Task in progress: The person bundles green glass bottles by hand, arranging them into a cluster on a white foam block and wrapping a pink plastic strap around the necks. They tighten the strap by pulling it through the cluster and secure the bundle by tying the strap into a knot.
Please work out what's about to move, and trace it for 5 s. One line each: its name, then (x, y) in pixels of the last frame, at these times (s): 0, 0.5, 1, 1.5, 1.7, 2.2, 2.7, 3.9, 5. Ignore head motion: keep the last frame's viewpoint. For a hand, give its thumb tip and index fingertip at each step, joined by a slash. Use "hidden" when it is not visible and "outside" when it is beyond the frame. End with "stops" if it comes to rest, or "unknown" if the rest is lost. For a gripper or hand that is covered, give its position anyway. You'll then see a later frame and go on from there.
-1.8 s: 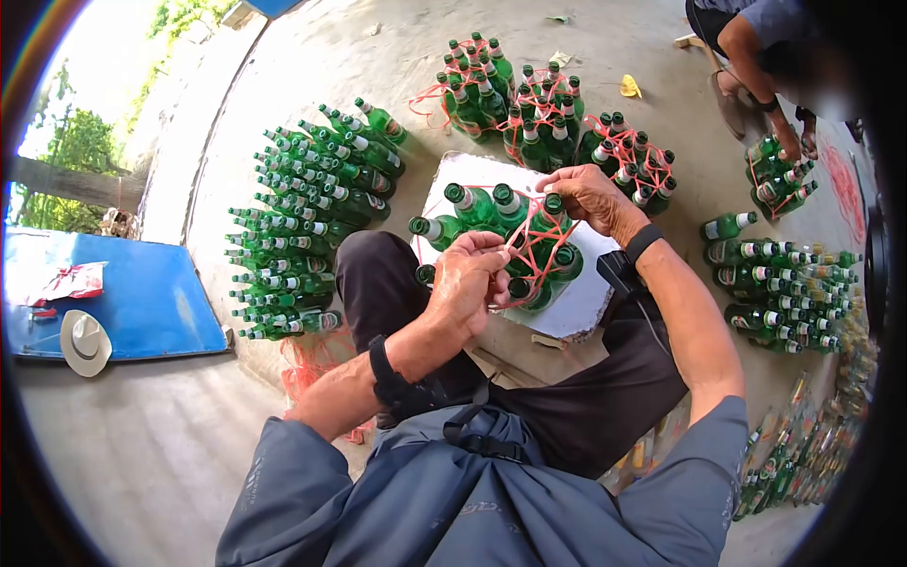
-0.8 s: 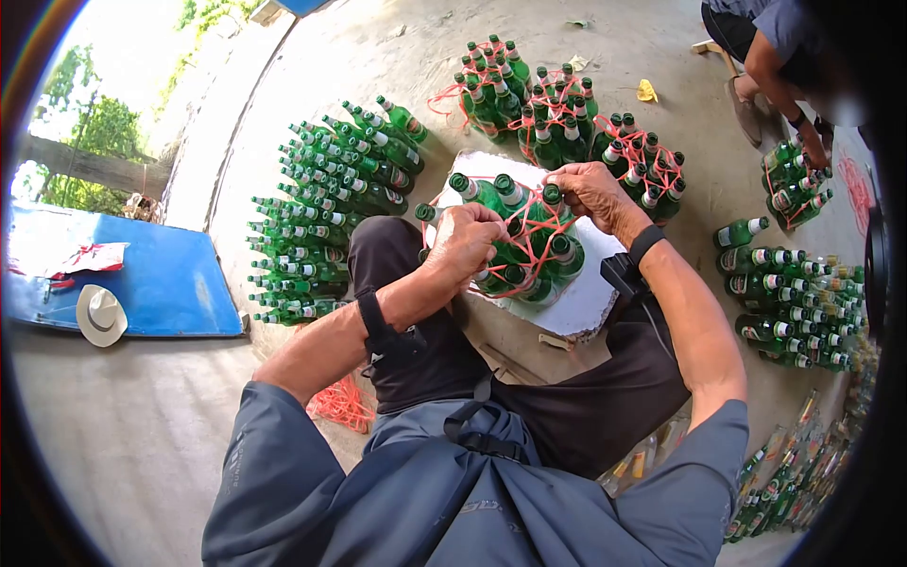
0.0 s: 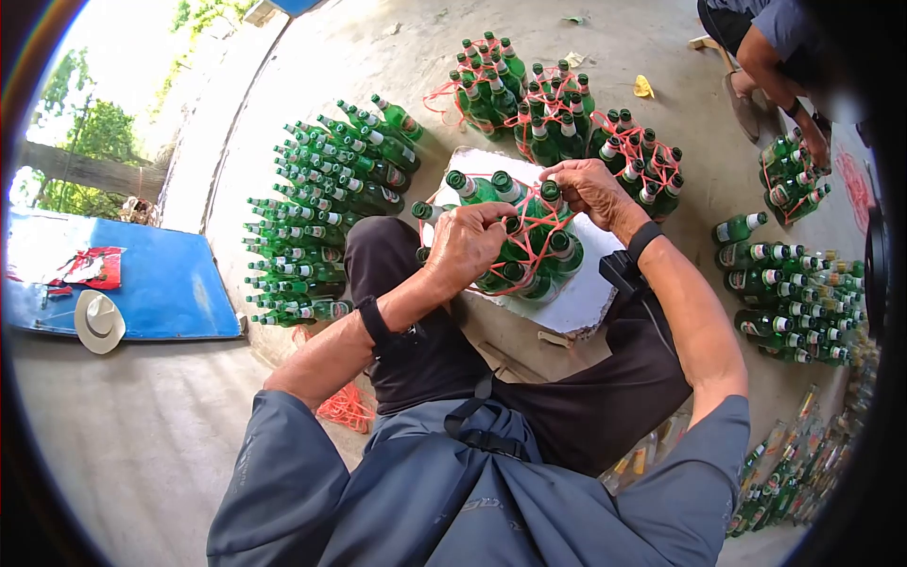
cluster of green glass bottles: (506, 234) (504, 233) (502, 230) (495, 222) (493, 220) (487, 219) (469, 222) (462, 227) (479, 231)
pink plastic strap: (527, 215) (529, 217) (530, 216) (528, 207) (526, 207) (521, 197) (509, 232) (473, 225) (486, 215)
left hand: (498, 228)/(512, 213) (499, 227)/(516, 211) (501, 239)/(516, 216) (502, 244)/(518, 213) (502, 244)/(518, 210) (500, 246)/(515, 203) (499, 248)/(504, 224) (445, 233)/(447, 225) (454, 194)/(459, 171)
right hand: (553, 178)/(542, 179) (550, 174)/(542, 179) (543, 178)/(538, 184) (531, 172)/(544, 177) (524, 174)/(537, 179) (518, 155)/(537, 151) (496, 190)/(515, 199) (494, 233)/(500, 233) (482, 176)/(491, 177)

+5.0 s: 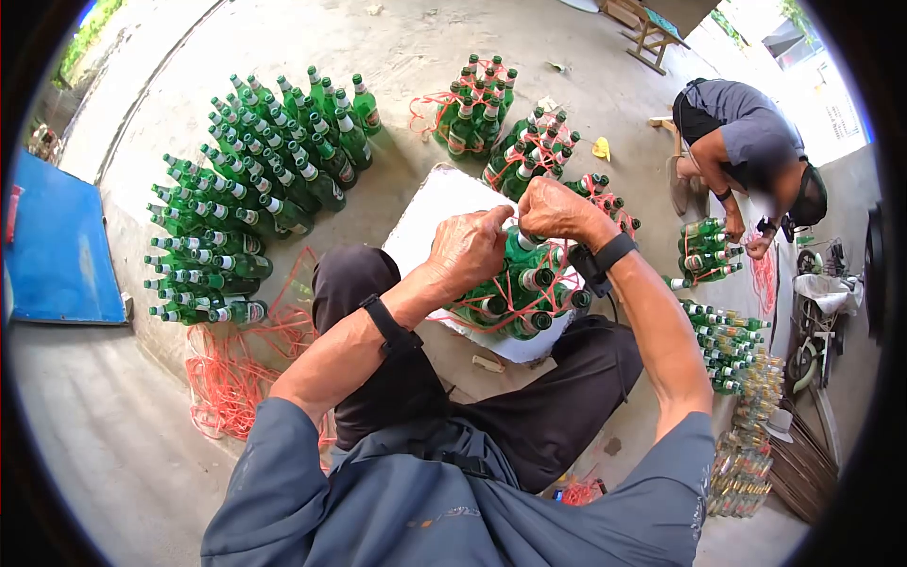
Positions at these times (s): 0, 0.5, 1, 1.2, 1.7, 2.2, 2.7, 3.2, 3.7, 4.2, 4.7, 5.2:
pink plastic strap: (527, 262) (533, 256) (533, 251) (534, 252) (513, 297) (528, 298) (544, 259) (540, 251) (537, 255) (539, 252) (539, 247) (528, 232)
left hand: (502, 233)/(511, 212) (503, 237)/(509, 233) (498, 242)/(503, 236) (505, 240)/(508, 233) (469, 344)/(470, 319) (505, 403)/(511, 398) (518, 264)/(520, 252) (513, 246)/(505, 228) (514, 245)/(519, 221) (513, 251)/(514, 231) (519, 235)/(510, 232) (517, 240)/(509, 238)
right hand: (530, 223)/(532, 224) (530, 210)/(531, 205) (523, 219)/(532, 223) (526, 219)/(536, 229) (521, 220)/(532, 228) (518, 216)/(537, 229) (513, 211)/(532, 221) (505, 217)/(525, 224) (505, 221)/(527, 224) (504, 223)/(517, 228) (528, 224)/(515, 221) (538, 222)/(528, 216)

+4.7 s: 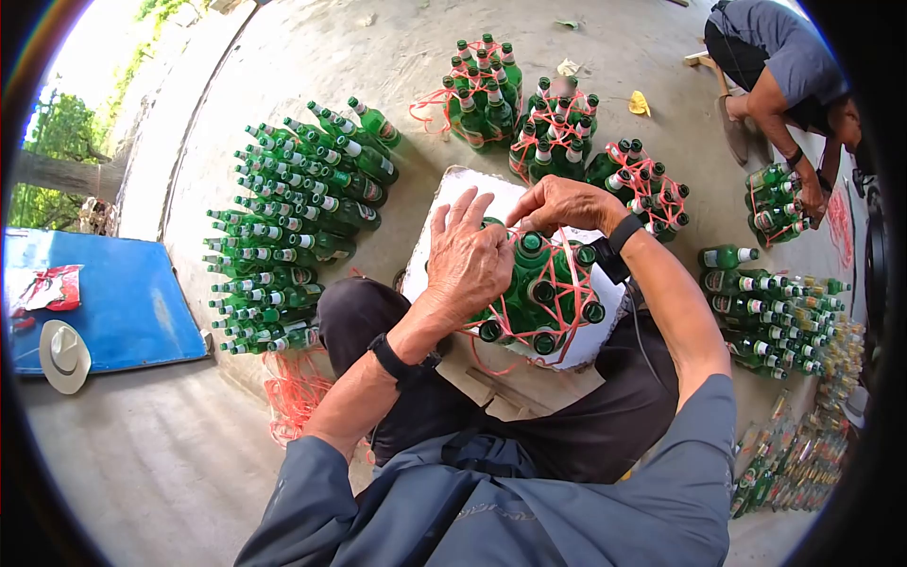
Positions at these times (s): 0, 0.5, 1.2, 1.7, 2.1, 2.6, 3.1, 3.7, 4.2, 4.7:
cluster of green glass bottles: (522, 283) (520, 287) (519, 298) (519, 299) (518, 296) (515, 294) (513, 286) (502, 286) (502, 285) (497, 294)
pink plastic strap: (539, 255) (517, 243) (507, 257) (503, 274) (499, 273) (502, 266) (510, 257) (499, 250) (496, 244) (491, 257)
left hand: (507, 248)/(498, 246) (497, 259)/(488, 258) (494, 265)/(482, 273) (477, 295)/(475, 307) (474, 304)/(467, 312) (473, 296)/(475, 272) (476, 303)/(482, 272) (486, 302)/(475, 287) stops
right hand: (522, 230)/(512, 227) (531, 228)/(524, 219) (531, 227)/(532, 227) (528, 228)/(538, 231) (524, 227)/(550, 228) (519, 222)/(540, 223) (522, 218)/(548, 216) (487, 187)/(512, 183) (486, 181)/(508, 178) (476, 195)/(503, 194)

